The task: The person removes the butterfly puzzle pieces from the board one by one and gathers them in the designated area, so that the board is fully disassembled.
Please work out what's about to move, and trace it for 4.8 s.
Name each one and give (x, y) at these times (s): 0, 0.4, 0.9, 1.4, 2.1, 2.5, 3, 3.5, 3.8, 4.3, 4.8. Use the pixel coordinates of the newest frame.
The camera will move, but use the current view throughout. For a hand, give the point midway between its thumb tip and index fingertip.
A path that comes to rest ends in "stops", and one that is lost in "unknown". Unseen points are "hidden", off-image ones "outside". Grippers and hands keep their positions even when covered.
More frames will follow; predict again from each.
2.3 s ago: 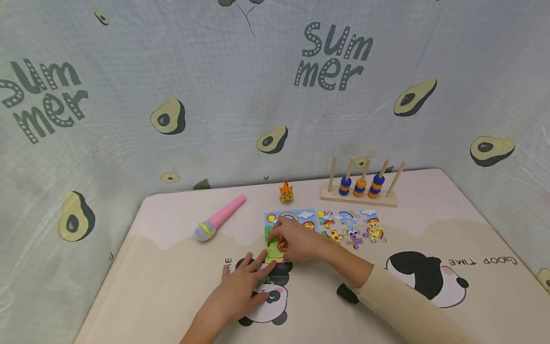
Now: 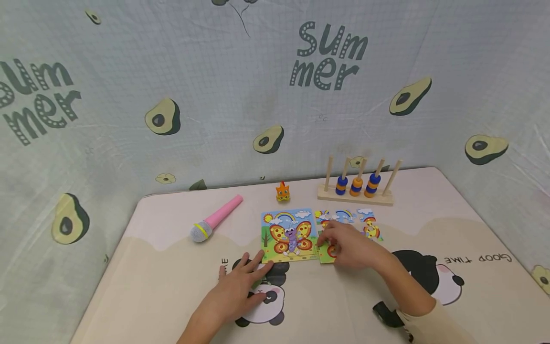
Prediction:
green corner puzzle piece with cactus and wing: (327, 253) (331, 258) (331, 259) (331, 259) (329, 260) (330, 266) stops
right hand: (324, 253) (328, 258) (330, 260) (331, 259) (326, 258) (313, 253) (296, 249) (285, 248) stops

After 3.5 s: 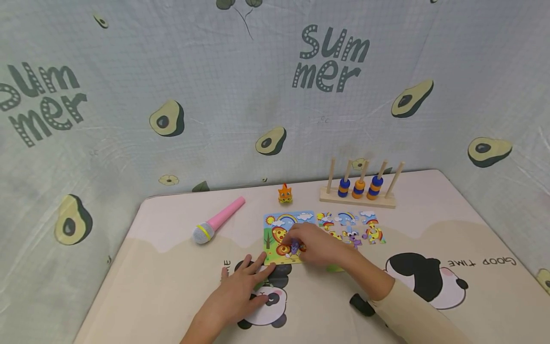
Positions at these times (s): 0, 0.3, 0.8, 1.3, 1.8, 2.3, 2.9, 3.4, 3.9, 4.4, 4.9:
puzzle piece with purple butterfly lower body: (291, 251) (291, 251) (290, 251) (290, 251) (289, 251) (290, 251) (291, 250) (300, 249) (323, 253) (348, 258) (355, 260)
right hand: (287, 250) (286, 251) (287, 252) (287, 254) (287, 255) (287, 254) (287, 255) (297, 250) (321, 256) (346, 260) (355, 262)

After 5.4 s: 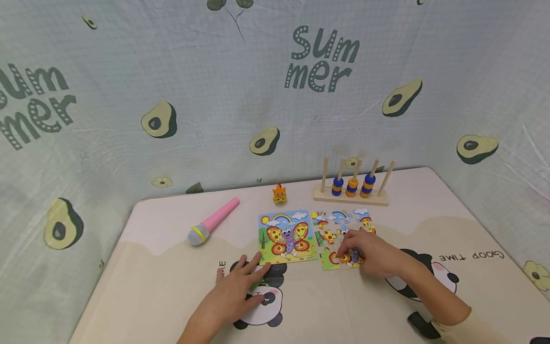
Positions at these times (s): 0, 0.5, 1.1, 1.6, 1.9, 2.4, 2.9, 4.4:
corner puzzle piece with orange lower wing: (303, 249) (303, 249) (303, 249) (302, 250) (302, 249) (302, 249) (302, 250) (321, 247)
right hand: (350, 260) (335, 255) (303, 247) (297, 250) (298, 251) (300, 251) (298, 250) (319, 251)

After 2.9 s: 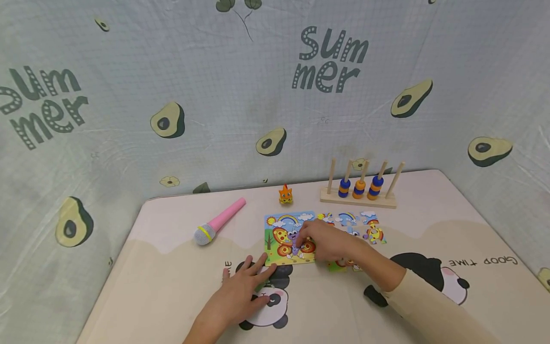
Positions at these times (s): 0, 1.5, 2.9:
corner puzzle piece with orange lower wing: (308, 251) (327, 249) hidden
right hand: (304, 252) (326, 253) unknown

